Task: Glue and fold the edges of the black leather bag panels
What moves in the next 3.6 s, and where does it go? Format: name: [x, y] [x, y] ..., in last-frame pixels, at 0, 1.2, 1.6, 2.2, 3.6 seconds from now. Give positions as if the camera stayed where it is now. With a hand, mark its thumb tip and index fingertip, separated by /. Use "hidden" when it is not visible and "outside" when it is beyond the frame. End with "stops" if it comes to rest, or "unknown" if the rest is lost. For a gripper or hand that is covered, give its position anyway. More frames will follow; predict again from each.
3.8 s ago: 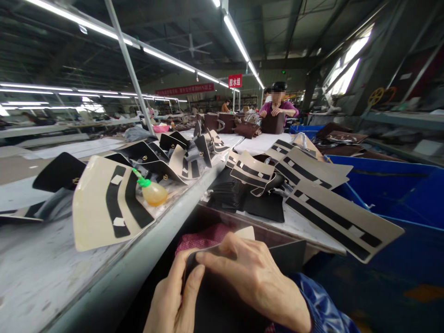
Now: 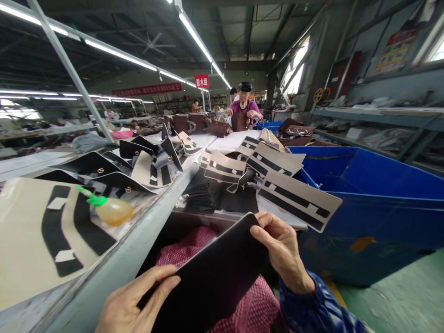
black leather bag panel with beige backing: [212, 275] [240, 266] [248, 268] [242, 269] [193, 261]
left hand: [177, 280]/[175, 273] [225, 255]/[224, 242] unknown
right hand: [252, 227]/[260, 234] [256, 233]/[266, 244] [256, 233]/[263, 241] [249, 234]/[257, 246] [223, 225]/[226, 229]

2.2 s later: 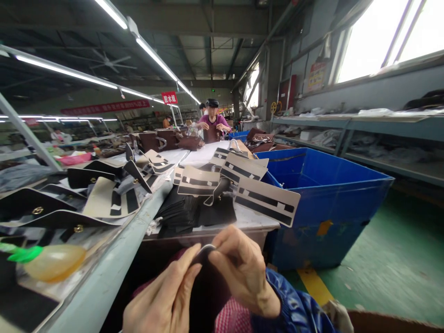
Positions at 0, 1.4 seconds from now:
black leather bag panel with beige backing: [207, 291] [157, 298]
left hand: [196, 267]/[196, 253] [107, 297]/[126, 278]
right hand: [212, 250]/[220, 262] [189, 247]/[196, 250]

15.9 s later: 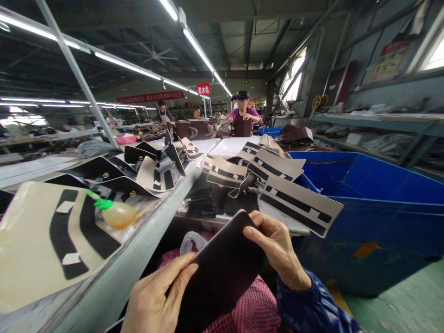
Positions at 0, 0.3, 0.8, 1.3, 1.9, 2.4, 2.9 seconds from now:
black leather bag panel with beige backing: [219, 270] [230, 268] [236, 267] [237, 268] [242, 275] [228, 282] [203, 267]
left hand: [190, 268]/[196, 258] [204, 258]/[208, 238] unknown
right hand: [243, 228]/[255, 238] [244, 228]/[257, 240] [246, 229]/[252, 241] [243, 229]/[253, 243] [262, 234]/[239, 253] unknown

